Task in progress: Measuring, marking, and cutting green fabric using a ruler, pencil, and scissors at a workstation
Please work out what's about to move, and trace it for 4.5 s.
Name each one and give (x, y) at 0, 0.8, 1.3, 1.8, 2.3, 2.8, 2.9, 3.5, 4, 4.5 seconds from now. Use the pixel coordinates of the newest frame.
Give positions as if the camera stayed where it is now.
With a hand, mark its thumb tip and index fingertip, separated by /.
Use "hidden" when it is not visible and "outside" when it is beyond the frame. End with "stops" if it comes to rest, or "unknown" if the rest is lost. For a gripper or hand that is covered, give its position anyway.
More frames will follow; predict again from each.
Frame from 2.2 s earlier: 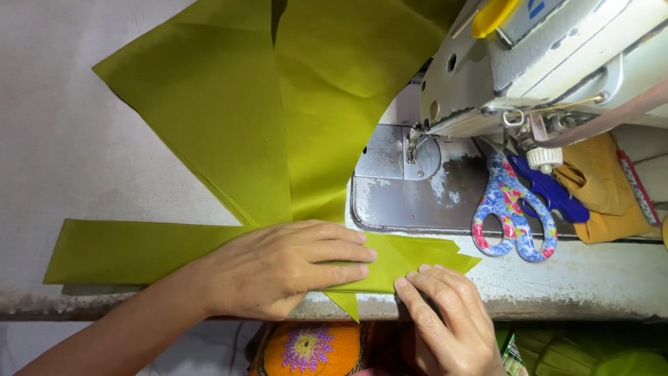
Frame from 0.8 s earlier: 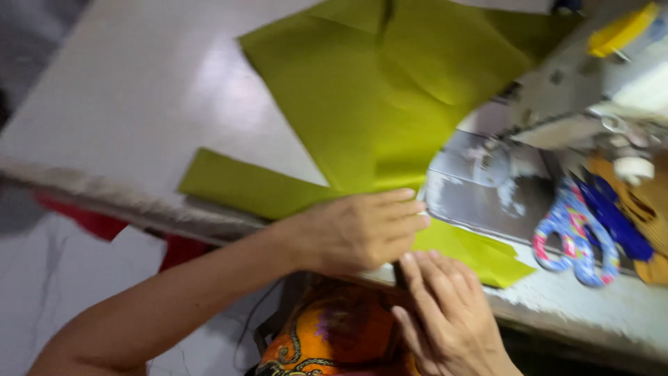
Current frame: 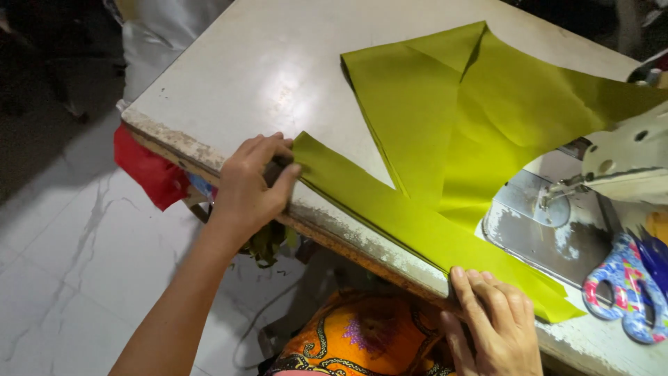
long folded green fabric strip: (417, 230) (403, 209) (388, 188) (395, 201) (399, 198) (414, 203) (414, 201) (415, 207) (411, 204) (411, 198)
large folded green fabric piece: (454, 120) (463, 90) (459, 106) stops
floral-handled scissors: (626, 274) (626, 274) (626, 274) (616, 266) outside outside outside outside outside (554, 364)
left hand: (298, 170)/(294, 145) (422, 100)/(406, 67) (447, 236)/(495, 244) (448, 293)/(491, 295) (483, 288)/(499, 296) (507, 288)/(496, 291) (509, 288)/(498, 289) (485, 297)/(511, 308) (499, 285)/(528, 295) (527, 281)/(526, 299)
right hand: (444, 313)/(459, 272) (525, 300)/(534, 270) (526, 311)/(540, 279) (609, 305)/(634, 284) outside outside outside outside outside outside

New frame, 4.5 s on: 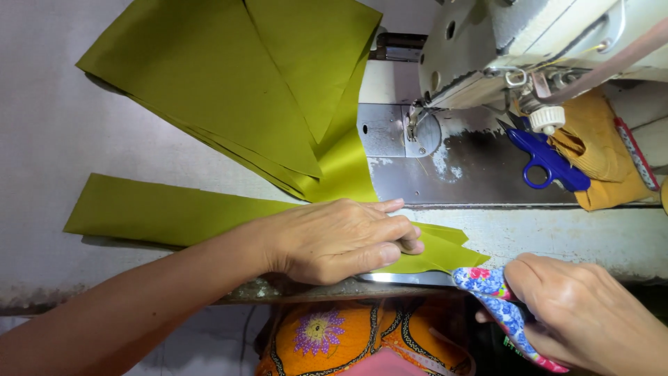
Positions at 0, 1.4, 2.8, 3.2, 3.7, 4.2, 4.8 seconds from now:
long folded green fabric strip: (245, 214) (285, 232) (284, 242) (289, 241) (290, 232) (300, 246) (295, 235)
floral-handled scissors: (475, 281) (430, 254) (367, 252) (362, 248) (320, 243) (371, 249) (353, 240)
left hand: (395, 252)/(414, 255) (259, 217)/(305, 209) (245, 217)/(299, 218) (248, 217)/(300, 219) (252, 221)/(308, 218) (261, 224)/(331, 198) (174, 237)/(229, 208)
right hand: (485, 322)/(525, 302) (443, 301)/(478, 263) (379, 299)/(397, 239) (406, 274)/(420, 264) (334, 292)/(376, 249) (403, 284)/(423, 258) (369, 287)/(405, 244)

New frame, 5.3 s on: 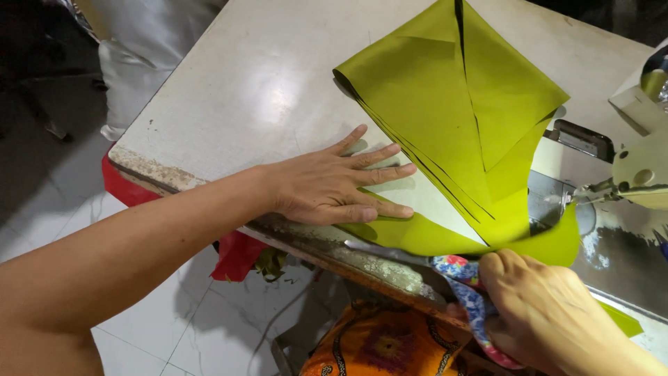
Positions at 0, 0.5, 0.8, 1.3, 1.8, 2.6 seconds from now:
long folded green fabric strip: (464, 243) (457, 232) (458, 233) (429, 231) (481, 251) (482, 246)
floral-handled scissors: (451, 267) (427, 252) (425, 254) (559, 343) outside outside
left hand: (374, 217)/(414, 212) (379, 219)/(418, 212) (380, 220)/(419, 210) (389, 217)/(428, 206) (564, 352)/(589, 308) (555, 310)/(612, 331)
right hand: (483, 307)/(500, 295) (462, 295)/(469, 272) (477, 286)/(474, 276) outside outside outside

